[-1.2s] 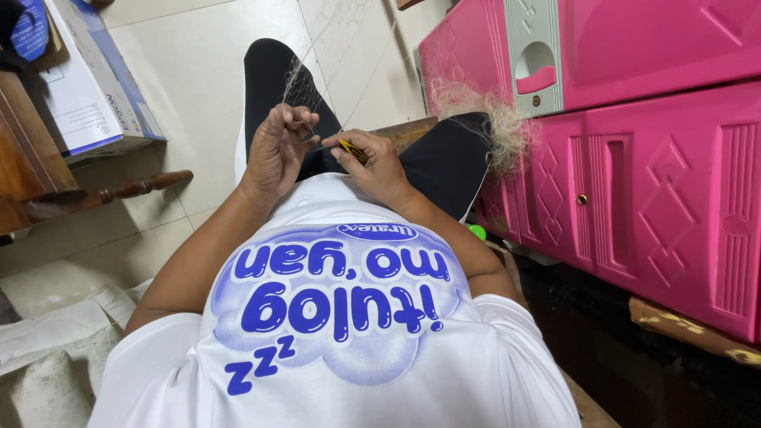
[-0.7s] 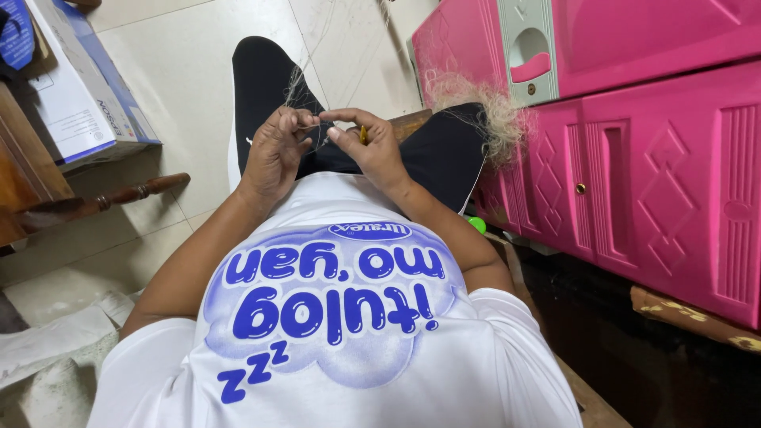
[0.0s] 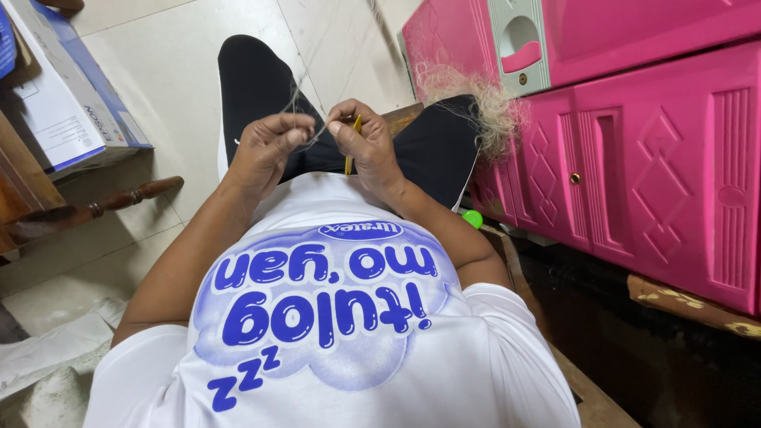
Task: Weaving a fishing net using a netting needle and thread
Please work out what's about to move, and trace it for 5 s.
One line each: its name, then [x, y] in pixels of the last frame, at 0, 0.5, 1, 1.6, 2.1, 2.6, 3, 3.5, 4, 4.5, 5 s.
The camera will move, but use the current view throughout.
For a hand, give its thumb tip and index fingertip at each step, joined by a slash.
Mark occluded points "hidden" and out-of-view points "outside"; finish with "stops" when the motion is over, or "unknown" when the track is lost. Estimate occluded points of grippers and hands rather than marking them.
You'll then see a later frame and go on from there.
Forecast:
yellow netting needle: [352, 143] [348, 142] [339, 144] [354, 142] [339, 164] [329, 155] [325, 129] [312, 128] [302, 164] [312, 190] [341, 128]
translucent fishing net mesh: [298, 99] [287, 92] [291, 99] [272, 90] [282, 96] [270, 88] [273, 90] [281, 97] [279, 94] [270, 89] [264, 87]
left hand: [303, 133]/[309, 120] [277, 132]/[282, 127] [298, 147]/[285, 142] [280, 132]/[269, 135] [301, 148]/[280, 139] [281, 129]/[260, 131] [285, 133]/[264, 132] [291, 138]/[273, 136] [293, 132]/[273, 133] [284, 125]/[261, 127] [270, 125]/[250, 123]
right hand: [331, 123]/[327, 119] [321, 141]/[319, 138] [312, 151]/[310, 148] [350, 136]/[326, 116] [317, 173]/[297, 163] [332, 152]/[309, 144] [324, 134]/[316, 123] [312, 126]/[306, 127] [301, 181]/[299, 177] [323, 218]/[318, 221] [342, 135]/[335, 126]

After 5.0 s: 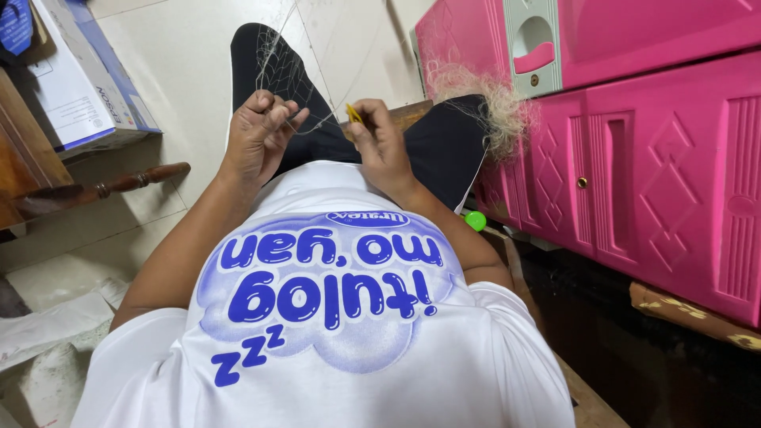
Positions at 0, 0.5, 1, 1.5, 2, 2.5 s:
yellow netting needle: [354, 115] [352, 123] [352, 136] [336, 142] stops
translucent fishing net mesh: [279, 71] [282, 69] [295, 75] [290, 69] [285, 72] [283, 66]
left hand: [283, 110]/[263, 107] [277, 109]/[258, 108] [313, 111]/[309, 107] [293, 109]/[285, 97] [305, 126]/[279, 115] [296, 114]/[279, 109]
right hand: [355, 122]/[348, 112] [333, 124]/[332, 121] [334, 133]/[331, 133] [328, 147]/[312, 136] [326, 151]/[309, 128] [349, 166]/[326, 134]

